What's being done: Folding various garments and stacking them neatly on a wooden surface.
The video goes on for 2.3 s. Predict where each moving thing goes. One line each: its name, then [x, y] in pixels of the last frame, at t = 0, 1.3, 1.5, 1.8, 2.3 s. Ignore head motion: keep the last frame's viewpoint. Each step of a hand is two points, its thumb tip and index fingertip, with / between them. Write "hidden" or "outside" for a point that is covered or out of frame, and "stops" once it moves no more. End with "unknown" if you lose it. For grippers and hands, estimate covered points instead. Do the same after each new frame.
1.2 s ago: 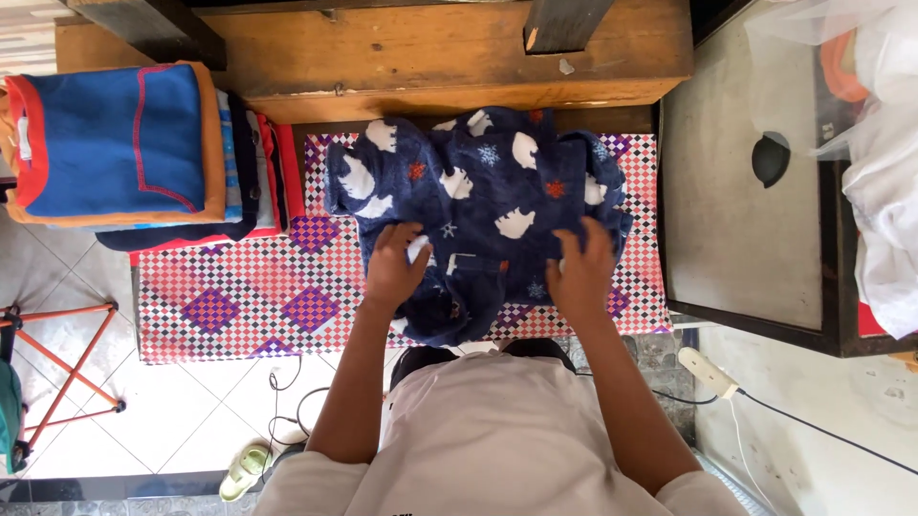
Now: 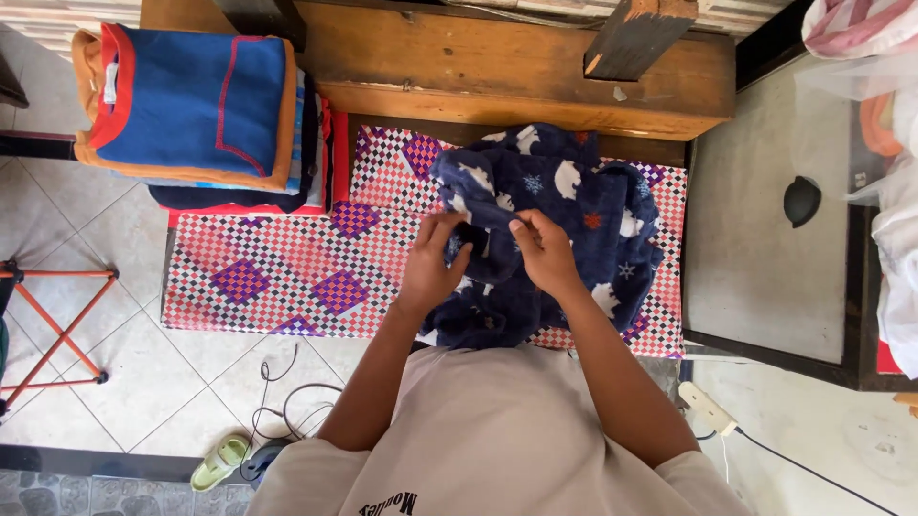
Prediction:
navy polar bear fleece garment: [548, 234] [549, 231] [531, 232] [512, 231] [519, 248]
left hand: [470, 248]/[468, 217] [475, 257]/[467, 237] [401, 231]/[389, 212] [458, 253]/[463, 232] [459, 185]/[457, 156]
right hand: [518, 225]/[510, 226] [510, 184]/[517, 194] [470, 207]/[484, 158] [563, 240]/[585, 211] [600, 226]/[637, 217]

